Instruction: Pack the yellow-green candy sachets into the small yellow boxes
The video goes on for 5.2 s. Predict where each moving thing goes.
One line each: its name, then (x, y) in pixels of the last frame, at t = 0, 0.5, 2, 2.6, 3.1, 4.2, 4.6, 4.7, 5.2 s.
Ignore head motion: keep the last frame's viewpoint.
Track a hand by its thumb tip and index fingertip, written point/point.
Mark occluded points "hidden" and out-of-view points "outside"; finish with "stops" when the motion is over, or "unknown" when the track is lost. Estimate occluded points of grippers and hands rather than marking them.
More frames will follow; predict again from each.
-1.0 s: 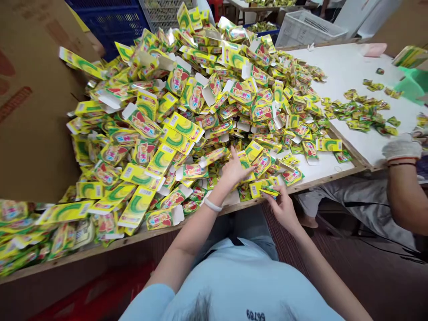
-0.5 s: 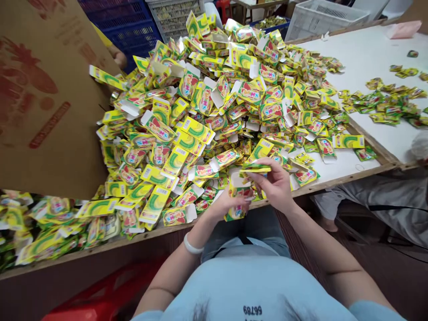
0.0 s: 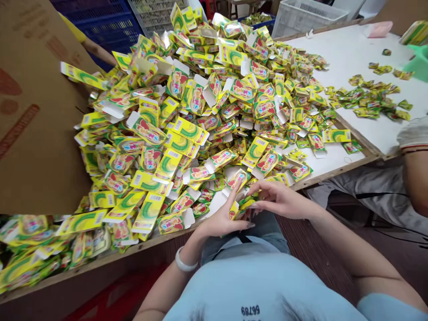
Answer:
small yellow candy box: (239, 207) (254, 213) (330, 150) (330, 150) (330, 150) hidden hidden hidden hidden
small yellow candy box: (239, 179) (239, 179) hidden hidden (216, 187) (241, 221) (249, 226) (251, 227) (304, 150)
bunch of yellow-green candy sachets: hidden hidden (231, 191) (255, 186) (254, 183) (250, 203) hidden hidden hidden
left hand: (254, 227)/(245, 181) (266, 235)/(260, 191) (232, 198)/(231, 192) (241, 193)/(236, 191) (230, 188)/(228, 176) (258, 241)/(249, 232) (264, 249)/(260, 231) (267, 251)/(264, 228) (247, 180)/(244, 176)
right hand: (253, 207)/(246, 203) (264, 217)/(262, 222) (232, 194)/(231, 186) (254, 190)/(253, 186) (252, 183)/(251, 181) (252, 209)/(251, 208) (261, 219)/(261, 224) (261, 225)/(259, 235) (296, 159)/(297, 151)

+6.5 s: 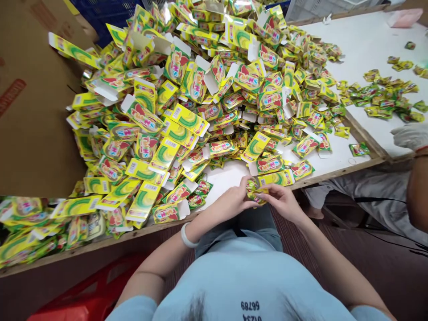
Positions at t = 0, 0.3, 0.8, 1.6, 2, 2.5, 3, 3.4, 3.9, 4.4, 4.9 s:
small yellow candy box: (269, 164) (272, 164) (259, 175) (250, 195) (247, 203) (257, 207) (258, 218) (251, 213) (312, 150) (318, 147) (318, 147)
bunch of yellow-green candy sachets: (255, 190) (284, 184) (270, 189) (263, 181) (256, 190) hidden hidden hidden hidden hidden hidden
left hand: (258, 202)/(256, 181) (266, 171)/(260, 160) (245, 181)/(235, 150) unknown
right hand: (261, 195)/(258, 190) (285, 184)/(287, 175) (269, 185)/(262, 174) (262, 186)/(266, 189) (259, 199)/(249, 193) (268, 201)/(265, 202) (268, 214)/(261, 215) (267, 212)/(260, 213) (309, 168)/(311, 162) (247, 188)/(246, 182) (244, 178)/(245, 175)

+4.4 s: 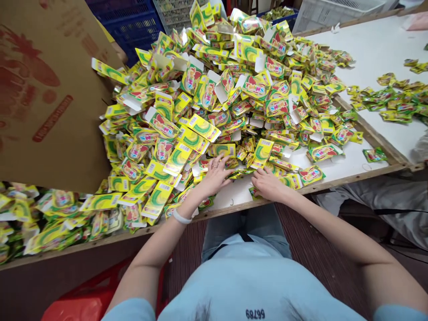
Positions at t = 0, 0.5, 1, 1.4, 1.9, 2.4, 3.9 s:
small yellow candy box: (290, 181) (290, 181) (290, 181) (290, 181) (295, 180) (255, 175) (331, 159)
bunch of yellow-green candy sachets: hidden (242, 180) (242, 176) (252, 183) (318, 190) (276, 188) hidden
left hand: (229, 177)/(233, 171) (240, 176)/(240, 170) (239, 175)/(236, 182) (249, 188)/(244, 190) (285, 182)/(283, 176) (262, 183)/(256, 169) (243, 188)/(235, 180)
right hand: (255, 190)/(254, 184) (251, 180)/(252, 177) (247, 177)/(249, 179) (253, 186)/(251, 177) (317, 192)/(317, 184) (278, 187)/(273, 181) (335, 159)/(338, 159)

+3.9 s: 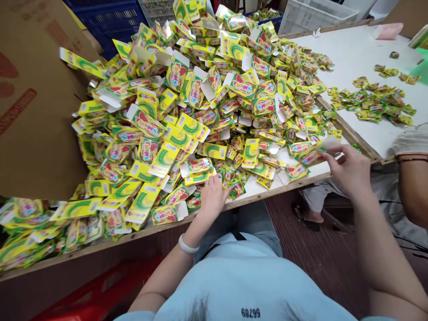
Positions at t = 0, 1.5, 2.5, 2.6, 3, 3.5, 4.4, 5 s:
small yellow candy box: (314, 156) (339, 144) hidden hidden hidden hidden hidden hidden
small yellow candy box: (251, 152) (253, 151) (227, 148) (223, 148) (212, 147) (223, 160) (243, 184) (240, 181)
bunch of yellow-green candy sachets: hidden (269, 168) (261, 157) (244, 161) (241, 157) (257, 146) hidden hidden
left hand: (233, 187)/(225, 180) (245, 155)/(249, 153) unknown
right hand: (318, 156)/(320, 157) (266, 170)/(266, 167) (260, 162)/(257, 154) (243, 168)/(243, 158) (237, 162)/(240, 155) (254, 155)/(256, 149) (253, 183)/(250, 185) (249, 183)/(245, 183)

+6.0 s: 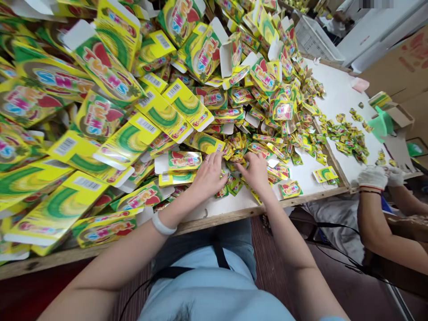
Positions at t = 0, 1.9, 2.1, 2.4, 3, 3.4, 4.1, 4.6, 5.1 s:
small yellow candy box: hidden (260, 191) (253, 189) (249, 193) (254, 192) (334, 168) (320, 184) stops
bunch of yellow-green candy sachets: (233, 166) (299, 192) (280, 182) (264, 191) hidden hidden hidden hidden hidden
bunch of yellow-green candy sachets: hidden hidden hidden hidden hidden (247, 178) (253, 174) (258, 179) (291, 190)
left hand: (226, 172)/(227, 154) (266, 200)/(263, 187) (269, 216)/(261, 201) (259, 214)/(260, 199) (262, 217)/(268, 184) (247, 173)/(243, 166) (245, 173)/(246, 175) (261, 185)/(260, 186) (264, 173)/(271, 167)
right hand: (235, 163)/(241, 162) (300, 196)/(301, 189) (278, 189)/(276, 182) (270, 196)/(256, 193) (266, 203)/(258, 204) (331, 171)/(330, 168) (269, 193)/(264, 192) (261, 187)/(264, 179) (287, 194)/(287, 192)

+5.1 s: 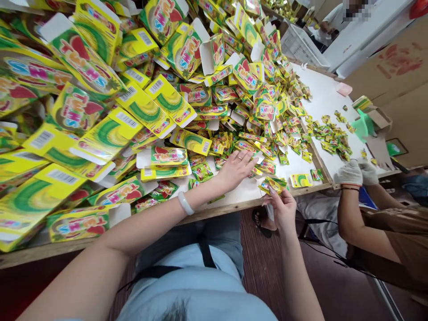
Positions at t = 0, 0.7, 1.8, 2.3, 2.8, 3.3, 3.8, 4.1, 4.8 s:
small yellow candy box: (251, 165) (240, 183) (275, 179) (295, 179) stops
bunch of yellow-green candy sachets: (273, 185) (257, 179) hidden hidden hidden hidden hidden hidden hidden
bunch of yellow-green candy sachets: hidden hidden hidden (223, 147) (229, 168) (226, 167) (229, 164) (235, 163) (249, 173)
left hand: (248, 170)/(255, 164) (246, 204)/(250, 177) (243, 189)/(247, 172) (218, 173)/(223, 162) (222, 179)/(222, 165) (218, 166)/(218, 163) (215, 155)/(218, 153) (229, 156)/(232, 153) (234, 166)/(238, 163)
right hand: (268, 189)/(270, 188) (256, 184)/(251, 176) (290, 178)/(288, 183) (224, 141)/(229, 141) (231, 172)/(240, 174) (230, 177)/(238, 168) (236, 170)/(246, 172) (249, 164)/(252, 170) (253, 176)/(253, 177)

